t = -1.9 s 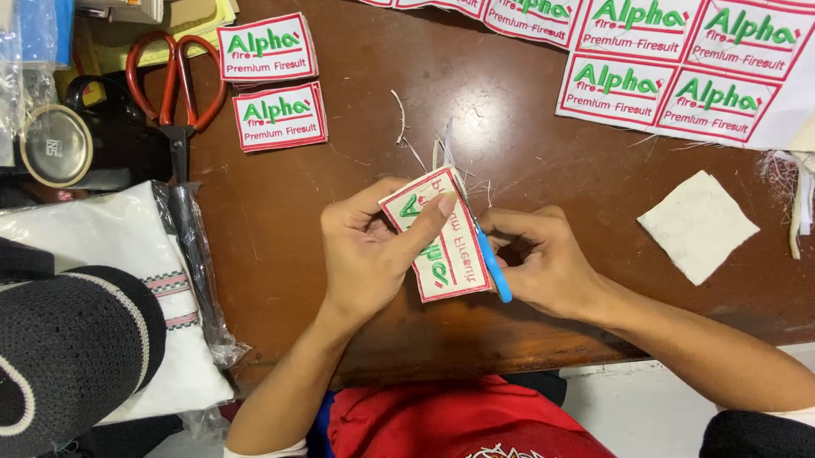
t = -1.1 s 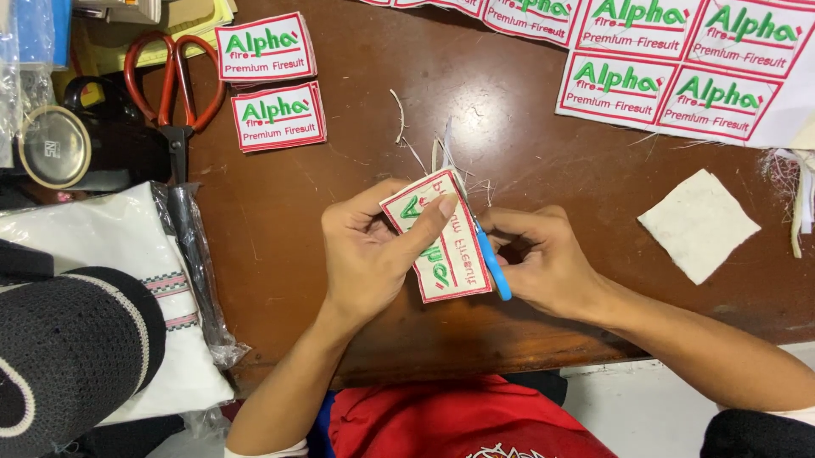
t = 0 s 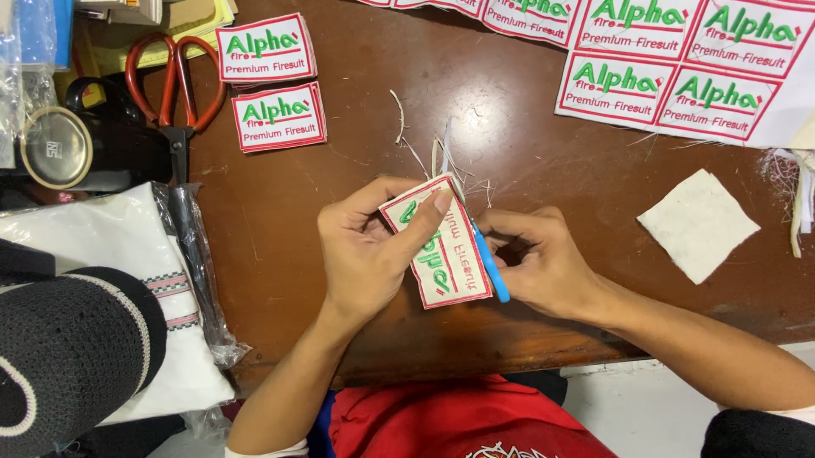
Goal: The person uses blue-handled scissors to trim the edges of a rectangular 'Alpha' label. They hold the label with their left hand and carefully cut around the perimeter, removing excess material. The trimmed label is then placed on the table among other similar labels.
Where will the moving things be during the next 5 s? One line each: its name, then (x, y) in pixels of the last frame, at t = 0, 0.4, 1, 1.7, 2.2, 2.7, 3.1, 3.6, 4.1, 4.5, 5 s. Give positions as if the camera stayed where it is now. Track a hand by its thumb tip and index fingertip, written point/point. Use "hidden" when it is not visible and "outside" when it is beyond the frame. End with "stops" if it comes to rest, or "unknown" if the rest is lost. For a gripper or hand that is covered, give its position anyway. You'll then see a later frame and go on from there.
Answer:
red-bordered Alpha label: (437, 240) (437, 242) (438, 243) (440, 245) (441, 246) (439, 250) (442, 251) (444, 252) (446, 255) (448, 256) (440, 250)
left hand: (444, 197)/(439, 188) (443, 199)/(439, 189) (445, 200)/(439, 194) (447, 204)/(444, 197) (448, 204)/(446, 199) (445, 201)/(441, 191) (446, 203)/(442, 193) (448, 204)/(445, 196) (452, 206)/(449, 199) (454, 208)/(451, 201) (446, 205)/(444, 194)

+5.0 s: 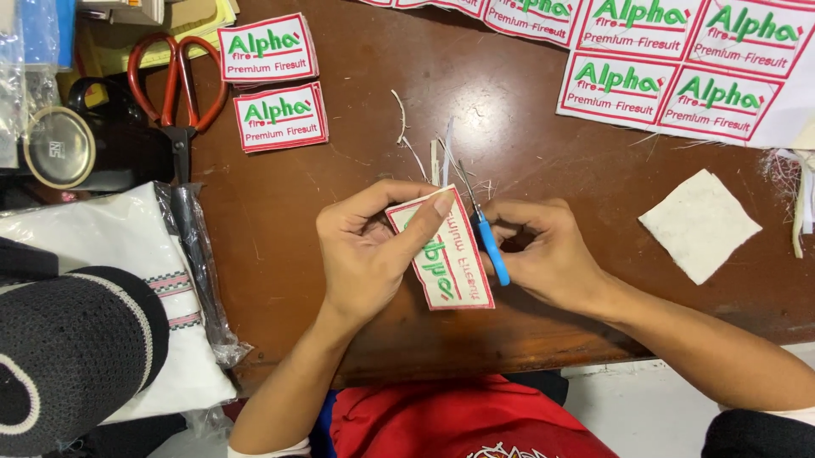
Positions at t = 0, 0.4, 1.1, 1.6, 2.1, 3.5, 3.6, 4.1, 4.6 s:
blue-handled scissors: (484, 226) (573, 153) (598, 137) (620, 123) (589, 125) (542, 128) (538, 137) (509, 172) (510, 188)
red-bordered Alpha label: (441, 248) (437, 207) (489, 211) (493, 214) (472, 227) (373, 224) (375, 220) (394, 194) (402, 176)
left hand: (446, 203)/(444, 192) (450, 238)/(467, 231) (496, 290)/(513, 284) (490, 283)/(510, 276) (474, 300)/(500, 291) (415, 306)/(406, 299) (419, 302)/(408, 296) (426, 262)/(421, 263) (420, 228)/(416, 222)
right hand: (448, 255)/(470, 252) (526, 170)/(530, 178) (540, 162)/(538, 163) (558, 149)/(562, 150) (552, 165)/(635, 156) (531, 177)/(554, 172) (522, 176)/(545, 155) (489, 218)/(492, 168) (488, 227)/(490, 186)

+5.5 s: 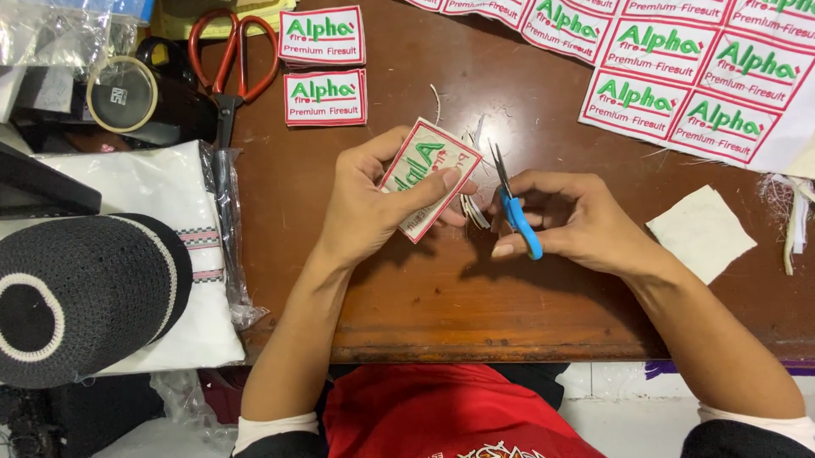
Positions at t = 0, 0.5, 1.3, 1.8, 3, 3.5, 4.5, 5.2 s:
blue-handled scissors: (511, 205) (517, 211) (512, 225) (510, 226) (507, 229) (504, 228) stops
red-bordered Alpha label: (427, 178) (423, 183) (428, 203) (430, 204) (426, 206) (424, 205) (426, 209) (429, 211)
left hand: (462, 175)/(453, 160) (459, 175)/(460, 182) (463, 199)/(462, 212) (466, 200)/(462, 214) (460, 203)/(459, 216) (460, 202)/(456, 213) (466, 209)/(455, 223) (467, 213)/(461, 219)
right hand: (493, 253)/(490, 210) (500, 265)/(499, 220) (508, 286)/(495, 235) (504, 285)/(496, 240) (501, 289)/(495, 245) (494, 289)/(496, 245) stops

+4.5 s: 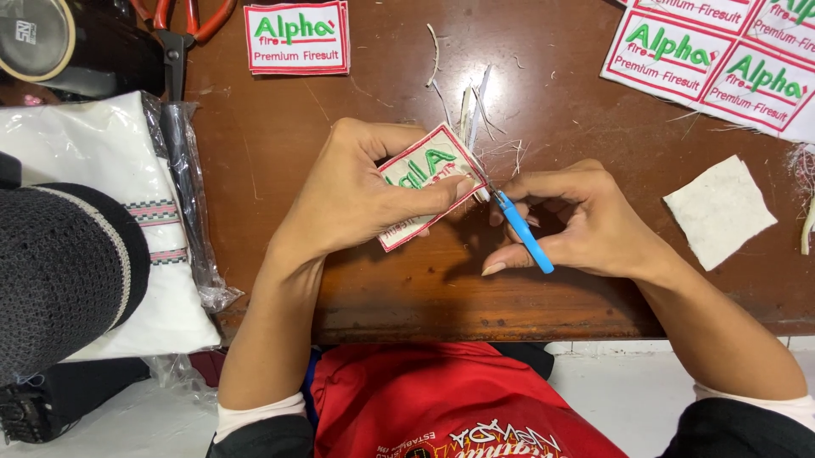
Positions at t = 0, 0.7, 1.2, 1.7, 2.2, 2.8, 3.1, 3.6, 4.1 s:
left hand: (469, 186)/(455, 203) (470, 190)/(463, 199) (476, 193)/(463, 203) (471, 189)/(459, 201) (470, 173)/(447, 202) (473, 177)/(451, 202) (474, 177)/(460, 199) (476, 180)/(470, 196) (469, 169)/(459, 184)

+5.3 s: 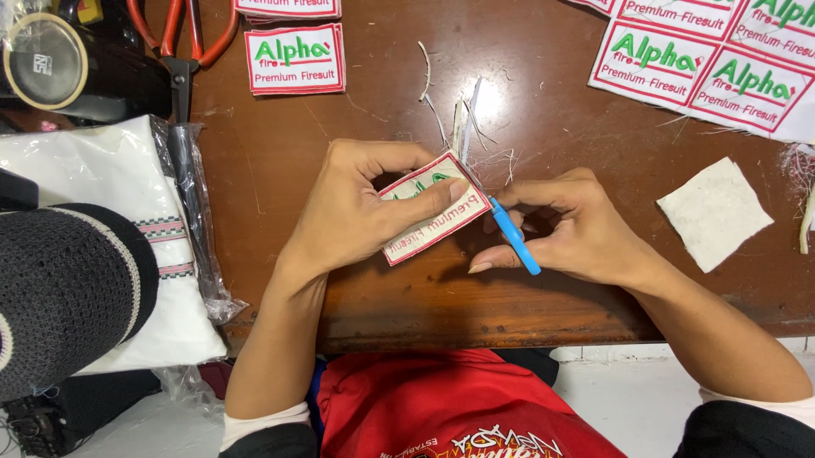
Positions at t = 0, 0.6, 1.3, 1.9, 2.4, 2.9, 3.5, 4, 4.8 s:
red-bordered Alpha label: (428, 206) (431, 210) (433, 206) (435, 211) (438, 215) (441, 218) (440, 215) (443, 218) (445, 221)
left hand: (462, 187)/(453, 201) (467, 191)/(462, 201) (460, 180)/(458, 186) (463, 182)/(466, 187) (465, 186)/(467, 188) (468, 189)/(472, 190) (462, 177)/(462, 181) (465, 179)/(464, 183) (467, 182)/(468, 184)
right hand: (476, 273)/(496, 238) (475, 274)/(491, 238) (477, 270)/(497, 239) (475, 267)/(488, 229) (475, 269)/(483, 227) (476, 268)/(481, 225) (476, 267)/(475, 219) (476, 267)/(478, 222) (476, 268)/(485, 226)

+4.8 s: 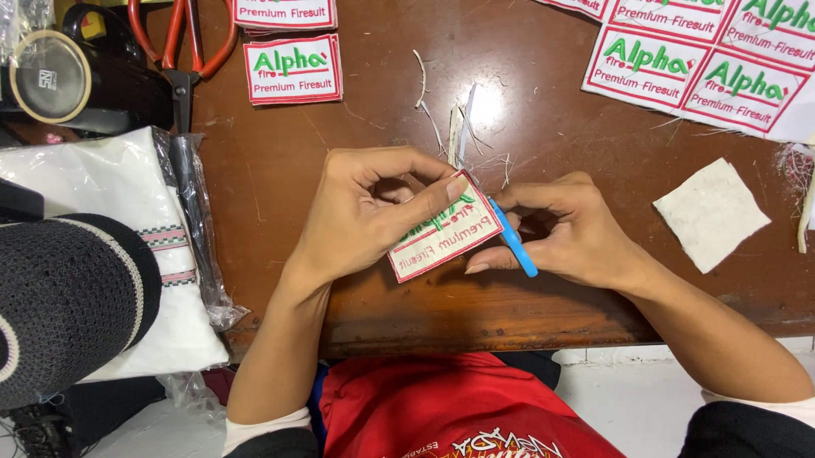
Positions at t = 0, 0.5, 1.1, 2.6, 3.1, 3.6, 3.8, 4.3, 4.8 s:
blue-handled scissors: (502, 220) (502, 221) (503, 222) (545, 162) (557, 149) (588, 133) (574, 142) (552, 154) (582, 133)
red-bordered Alpha label: (441, 226) (441, 227) (444, 230) (459, 188) (474, 173) (458, 191) (457, 192) (453, 197) (449, 187)
left hand: (461, 188)/(463, 190) (462, 189)/(464, 191) (463, 193)/(465, 194) (456, 169)/(457, 156) (522, 219)/(522, 211) (483, 179)/(470, 156) (486, 182)/(474, 162) (485, 185)/(473, 163) (474, 171)/(460, 153)
right hand: (473, 272)/(481, 230) (472, 272)/(480, 230) (473, 274)/(478, 229) (500, 202)/(516, 167) (511, 185)/(508, 179) (533, 151)/(539, 155) (515, 176)/(524, 164) (510, 185)/(517, 176) (528, 159)/(535, 156)

